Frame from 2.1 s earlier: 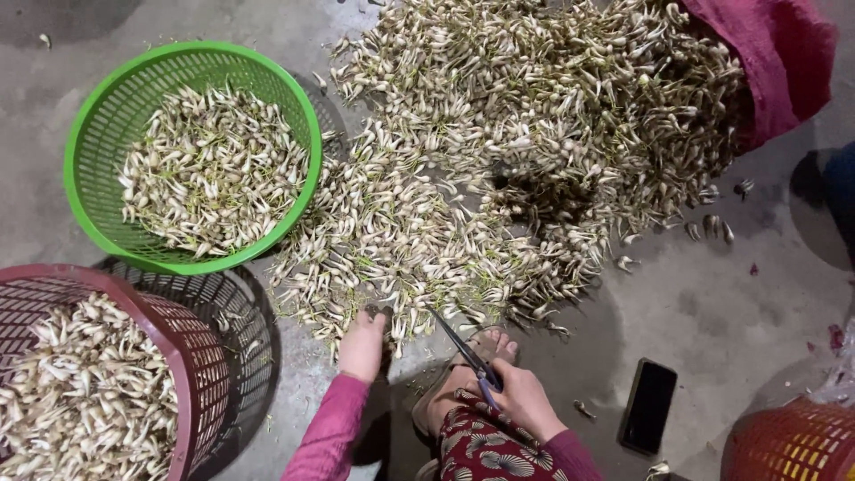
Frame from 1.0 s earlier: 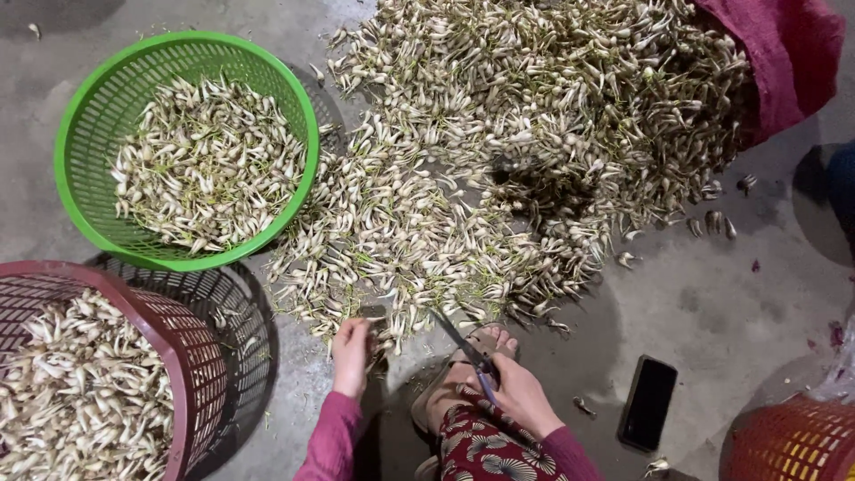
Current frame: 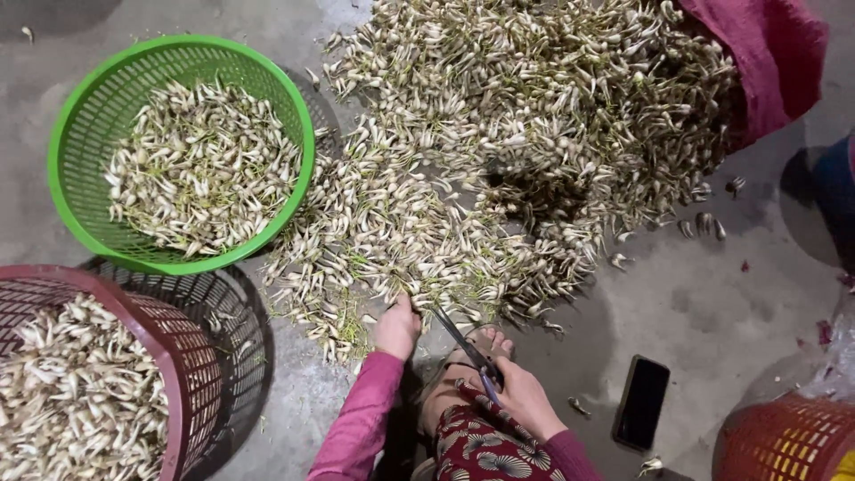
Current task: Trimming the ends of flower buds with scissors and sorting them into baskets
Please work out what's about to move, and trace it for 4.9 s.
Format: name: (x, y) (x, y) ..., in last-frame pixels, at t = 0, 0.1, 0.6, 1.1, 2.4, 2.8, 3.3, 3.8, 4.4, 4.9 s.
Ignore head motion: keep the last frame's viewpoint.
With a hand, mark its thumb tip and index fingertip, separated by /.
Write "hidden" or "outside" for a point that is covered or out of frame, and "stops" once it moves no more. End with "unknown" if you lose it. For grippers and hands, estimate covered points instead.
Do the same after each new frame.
purple-handled scissors: (474, 355) (475, 356) (470, 361) (464, 364) (465, 368) (446, 365) (475, 355) (494, 355) stops
small white flower bud: (403, 298) (401, 301) (412, 333) (408, 333) hidden hidden hidden hidden hidden hidden
small white flower bud: hidden hidden hidden hidden (355, 335) (399, 341) hidden hidden hidden hidden
left hand: (412, 315)/(403, 309) (408, 315)/(403, 311) (406, 328)/(414, 315) (400, 329)/(409, 316) (347, 341)/(349, 327) (394, 348)/(394, 333) (426, 360)/(423, 351) (338, 331)/(338, 332) (309, 325)/(314, 328) (334, 325)/(334, 323)
right hand: (475, 381)/(499, 386) (477, 380)/(501, 387) (468, 381)/(490, 385) (462, 382)/(485, 387) (459, 386)/(483, 389) (446, 393)/(474, 384) (480, 381)/(493, 376) (512, 392)/(513, 386) stops

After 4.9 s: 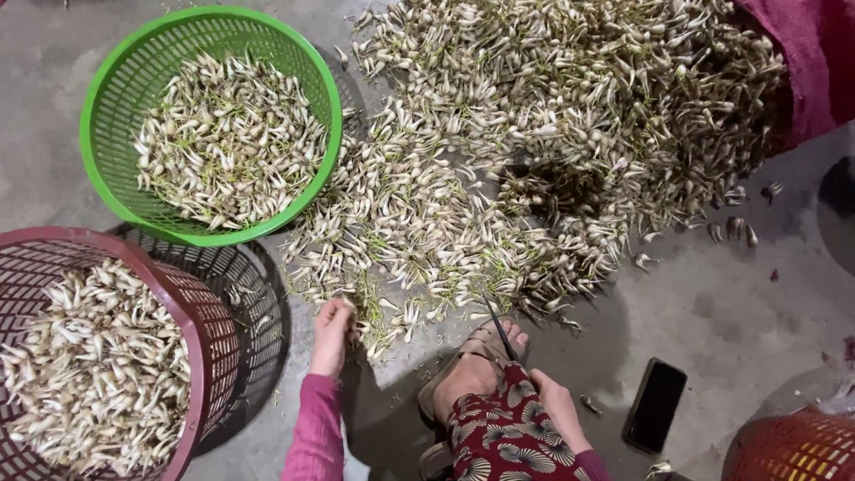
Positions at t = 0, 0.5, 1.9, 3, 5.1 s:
purple-handled scissors: (508, 345) (507, 345) hidden (644, 321) (575, 368)
left hand: (351, 310)/(352, 307) (385, 301)/(380, 299) (416, 327)/(414, 313) (585, 337)/(587, 351) (436, 327)/(445, 327)
right hand: (531, 388)/(528, 380) (527, 392)/(527, 382) (564, 413)/(564, 401) (602, 359)/(624, 320) (626, 412)/(628, 376)

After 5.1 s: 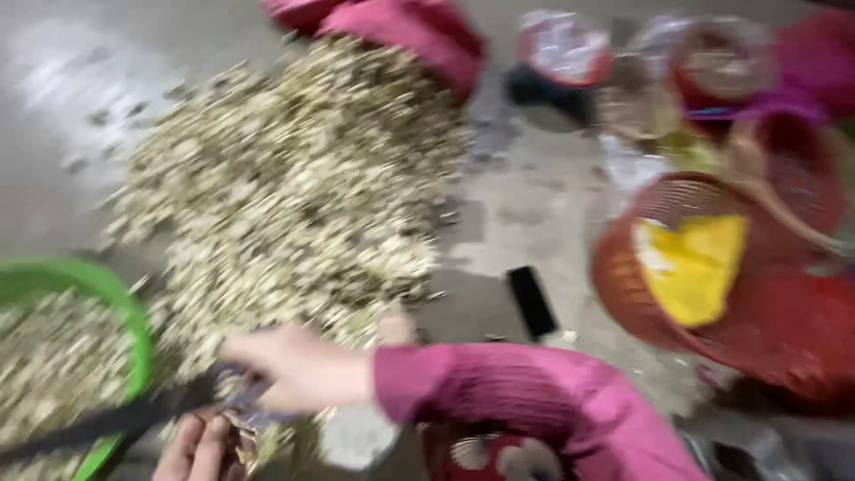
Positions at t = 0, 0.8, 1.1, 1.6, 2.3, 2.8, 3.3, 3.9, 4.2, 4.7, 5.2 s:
purple-handled scissors: (167, 405) (349, 319) (362, 340) (358, 362) (343, 365) (362, 334) (354, 345) (356, 355) (351, 358) (377, 324) (364, 343)
small white flower bud: hidden hidden hidden hidden hidden hidden (276, 347) (289, 363) (297, 368) hidden hidden
left hand: (216, 426)/(234, 416) (291, 330)/(281, 336) (290, 347)/(279, 340) (276, 363)/(269, 358) (282, 384)/(282, 362) (281, 332)/(281, 325) (264, 352)/(270, 334) (292, 369)/(295, 351) (299, 379)/(308, 362) (312, 313)/(305, 308) (288, 345)/(298, 330)
right hand: (262, 394)/(241, 371) (356, 343)/(368, 329) (354, 353)/(366, 347) (360, 381)/(381, 374) (343, 384)/(370, 372) (365, 351)/(375, 345) (352, 359)/(360, 338) (357, 372)/(368, 344) (355, 378)/(376, 360) (373, 338)/(400, 338) (363, 358)/(381, 355)

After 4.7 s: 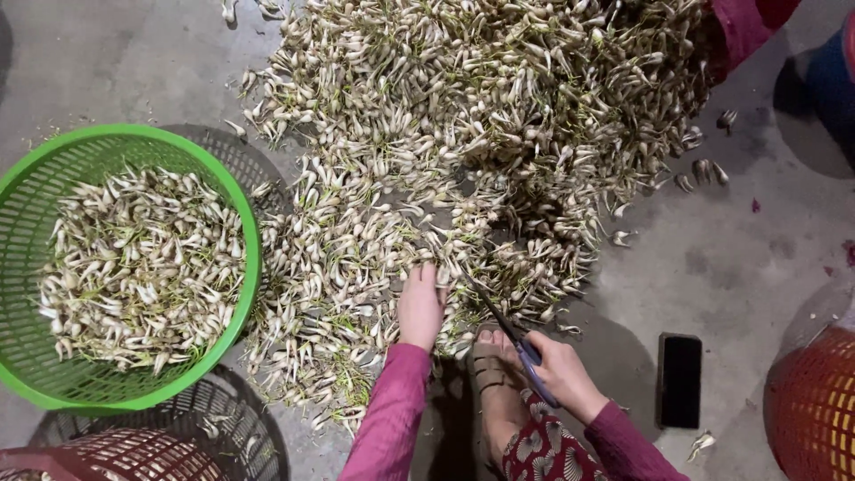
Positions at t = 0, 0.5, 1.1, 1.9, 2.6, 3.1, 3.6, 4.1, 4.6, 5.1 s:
purple-handled scissors: (513, 337) (489, 347) (484, 342) (459, 351) (472, 338) (457, 351) (459, 348) (462, 343) (436, 361) (420, 364)
left hand: (439, 284)/(433, 275) (416, 321)/(429, 306) (353, 306)/(347, 327) (405, 338)/(412, 339) (343, 290)/(337, 278) (385, 338)/(393, 319) (355, 316)/(373, 333) (316, 292)/(313, 290) (356, 338)/(355, 323) (360, 357)/(351, 347)
right hand: (509, 355)/(530, 361) (486, 367)/(501, 368) (487, 368)/(506, 367) (454, 381)/(475, 362) (467, 363)/(489, 363) (459, 382)/(479, 366) (456, 374)/(476, 368) (460, 374)/(478, 370) (439, 390)/(461, 383) (425, 395)/(441, 373)

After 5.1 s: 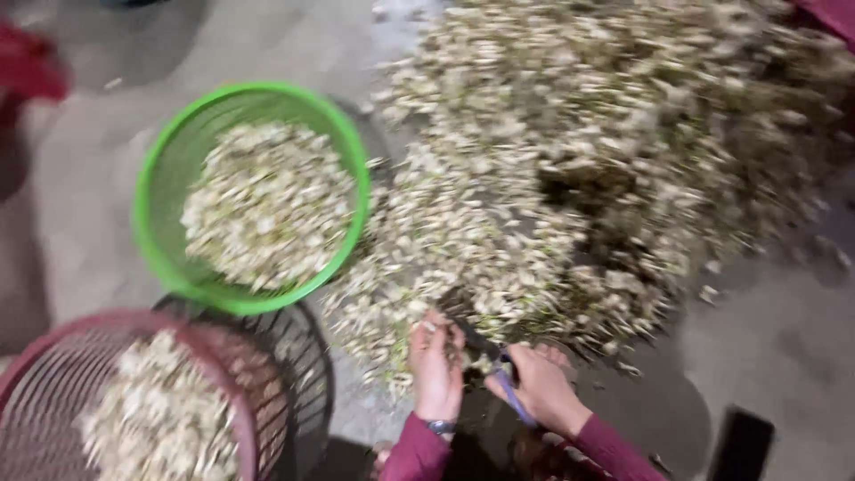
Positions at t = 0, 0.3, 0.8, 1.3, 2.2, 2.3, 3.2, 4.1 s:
purple-handled scissors: (492, 353) (473, 350) (485, 358) (472, 378) (508, 357) (507, 356) (514, 368) (526, 366)
small white flower bud: (430, 325) (377, 339) (331, 360) (394, 364) hidden hidden hidden hidden
left hand: (441, 329)/(436, 317) (391, 334)/(386, 322) (337, 356)/(346, 343) (404, 364)/(410, 344) (367, 334)/(356, 303) (383, 329)/(375, 297) (364, 310)/(358, 294) (403, 316)/(405, 307)
right hand: (492, 382)/(510, 368) (478, 380)/(493, 365) (480, 381)/(492, 357) (478, 406)/(487, 390) (501, 381)/(522, 384) (501, 383)/(524, 381) (511, 396)/(531, 393) (524, 391)/(544, 393)

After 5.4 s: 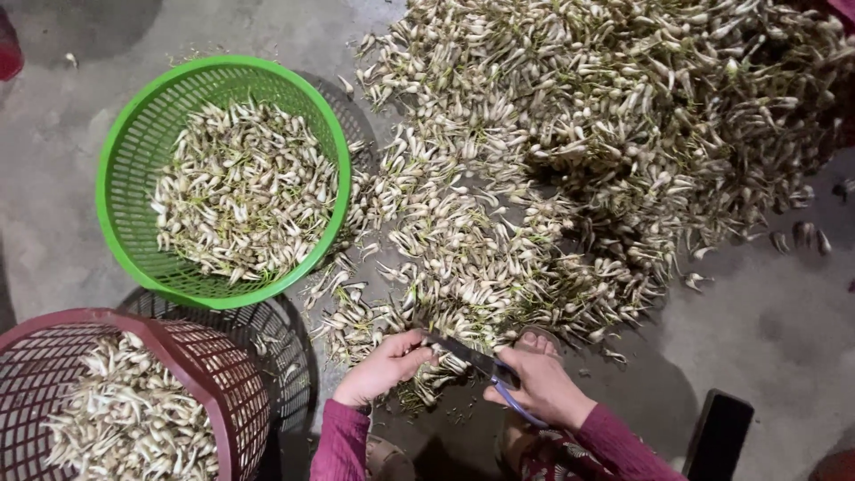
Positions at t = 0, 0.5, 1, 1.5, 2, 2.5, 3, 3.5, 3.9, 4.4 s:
purple-handled scissors: (482, 362) (504, 351) (495, 360) (503, 359) (492, 360) (474, 352) (491, 345) (491, 349) (475, 357) (471, 358)
small white flower bud: hidden hidden hidden hidden hidden hidden hidden hidden (353, 302) (417, 342)
left hand: (428, 354)/(437, 356) (351, 276)/(329, 264) (346, 290)/(338, 275) (348, 296)/(349, 287) (363, 282)/(354, 259) (422, 326)/(422, 318) (216, 357)/(203, 348) (313, 300)/(319, 299) (359, 313)/(354, 298) (419, 349)/(422, 350)
right hand: (484, 391)/(514, 380) (499, 379)/(522, 364) (492, 387)/(515, 386) (497, 382)/(522, 384) (486, 385)/(505, 386) (471, 376)/(494, 373) (480, 366)/(498, 366) (485, 379)/(508, 370) (475, 383)/(496, 376) (472, 387)/(497, 377)

